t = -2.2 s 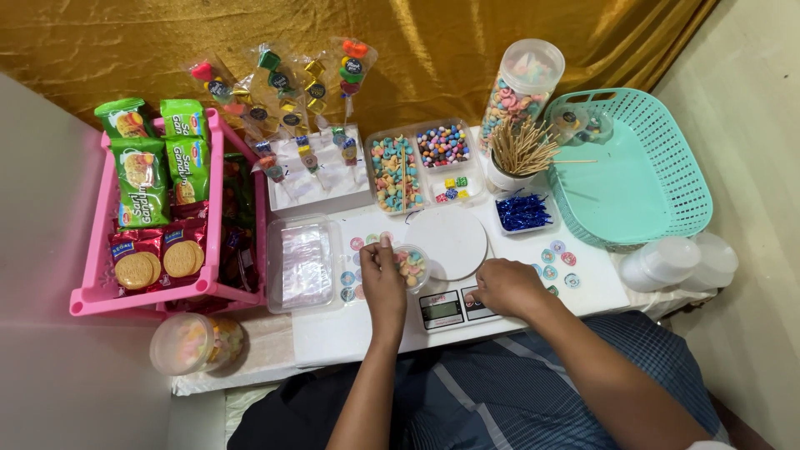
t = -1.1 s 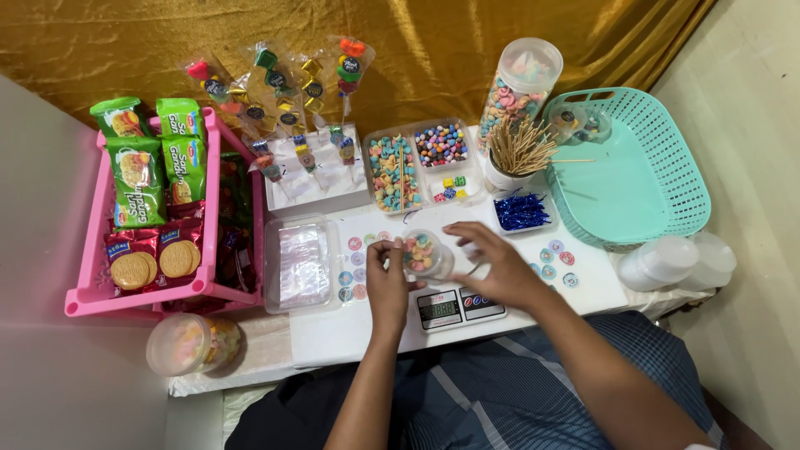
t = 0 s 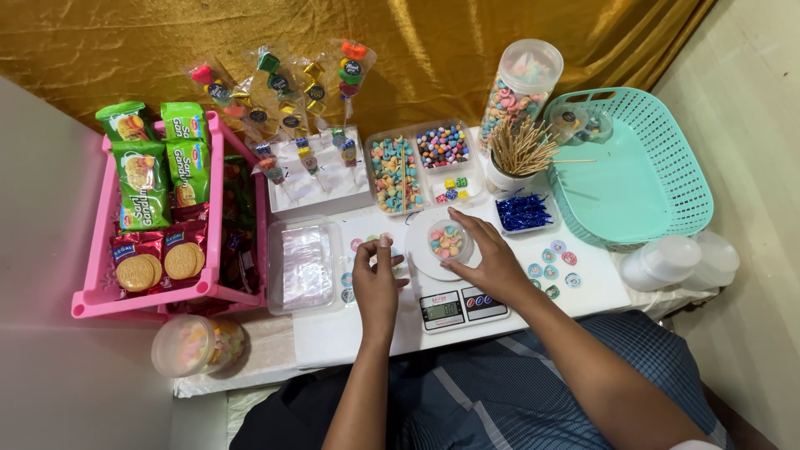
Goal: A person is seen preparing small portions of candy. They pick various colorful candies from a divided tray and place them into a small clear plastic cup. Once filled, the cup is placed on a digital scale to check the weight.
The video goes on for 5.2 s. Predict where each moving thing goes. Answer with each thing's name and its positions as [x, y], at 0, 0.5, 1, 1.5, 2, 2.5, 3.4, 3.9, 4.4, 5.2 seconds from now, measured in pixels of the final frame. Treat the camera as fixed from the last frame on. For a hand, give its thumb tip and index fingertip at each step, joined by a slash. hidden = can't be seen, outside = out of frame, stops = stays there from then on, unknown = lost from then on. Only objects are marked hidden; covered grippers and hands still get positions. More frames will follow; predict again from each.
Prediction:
clear sheet of round stickers: [550, 274] [550, 274] [550, 274] [550, 274] [550, 274] [550, 274] [545, 283] [551, 280] [476, 283] [466, 281]
round blue sticker: [549, 256] [549, 256] [549, 256] [549, 256] [549, 256] hidden hidden [545, 258] [473, 255] [469, 256]
left hand: [385, 238]/[390, 247] [338, 243]/[352, 246] [330, 244]/[348, 251] [308, 252]/[325, 256] [310, 255]/[326, 261] [322, 251]/[340, 260] [343, 247]/[361, 259] [429, 260]/[441, 251] [459, 272]/[464, 256] [446, 271]/[455, 259]
right hand: [447, 265]/[451, 213] [497, 246]/[495, 233] [478, 297]/[498, 303] [475, 298]/[495, 304] [484, 299]/[497, 305] [530, 289]/[549, 233] [547, 252]/[557, 240] [555, 247]/[557, 257] [485, 248]/[484, 211] [475, 259]/[472, 258]

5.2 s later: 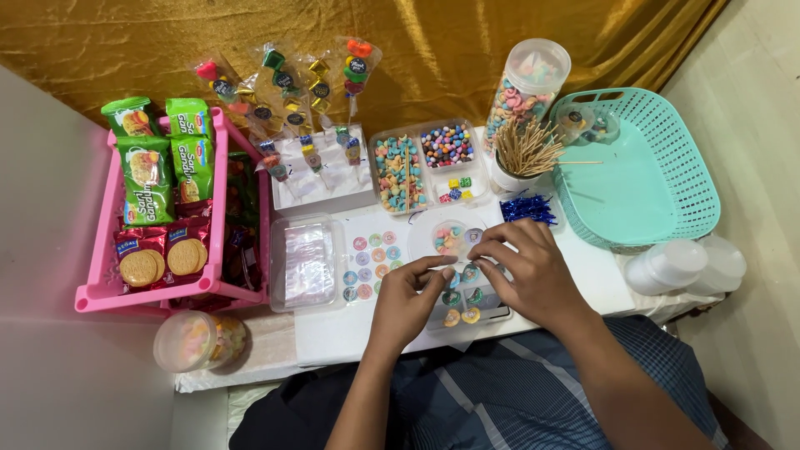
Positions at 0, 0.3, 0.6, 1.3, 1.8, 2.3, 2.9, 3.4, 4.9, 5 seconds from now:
small clear plastic cup of candy: [451, 240] [451, 240] [451, 240] [453, 243] [424, 241] [418, 241] [413, 244] [414, 244] stops
clear sheet of round stickers: [468, 281] [467, 280] [492, 287] [518, 287] stops
round blue sticker: [471, 255] [478, 247] [509, 252] [544, 235] [485, 249] [457, 254] [418, 234] [416, 237] stops
left hand: [449, 270]/[457, 258] [450, 271]/[457, 257] [468, 281]/[474, 266] [468, 263]/[454, 240] [445, 255]/[418, 221] [439, 254]/[406, 217] [437, 259]/[398, 218] [437, 259]/[401, 219] [440, 264]/[407, 222] [440, 264]/[408, 223]
right hand: [477, 259]/[474, 257] [489, 253]/[488, 244] [513, 259]/[516, 246] [549, 237]/[550, 230] [485, 248]/[487, 238] [460, 251]/[462, 247] [422, 233]/[419, 223] [424, 234]/[421, 226] [425, 237]/[420, 233] [424, 237]/[420, 233]

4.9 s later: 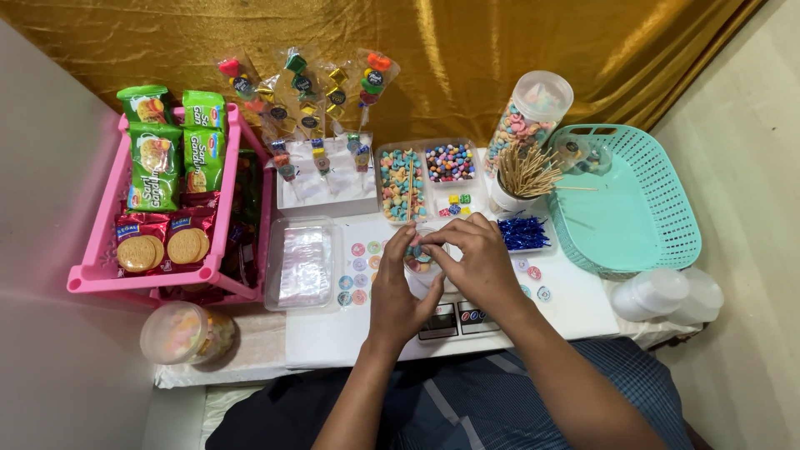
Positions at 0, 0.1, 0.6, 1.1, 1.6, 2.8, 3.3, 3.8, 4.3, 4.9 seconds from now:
small clear plastic cup of candy: [421, 260] [420, 257] [420, 258] [430, 255] [436, 258] [433, 266] stops
round blue sticker: [421, 254] [418, 251] [416, 251] [433, 250] [443, 249] [439, 261] [435, 260] [437, 264] [440, 264] [443, 260]
left hand: [441, 274]/[414, 230] [441, 274]/[414, 230] [441, 275]/[415, 232] [446, 277]/[426, 258] [452, 278]/[434, 257] [453, 279]/[434, 258] [458, 283]/[436, 274] [455, 282]/[433, 260] stops
right hand: [428, 246]/[424, 242] [428, 246]/[424, 242] [427, 247]/[425, 242] [426, 269]/[431, 231] [440, 262]/[437, 235] [439, 259]/[438, 243] [443, 255]/[440, 242] [443, 264]/[436, 242] stops

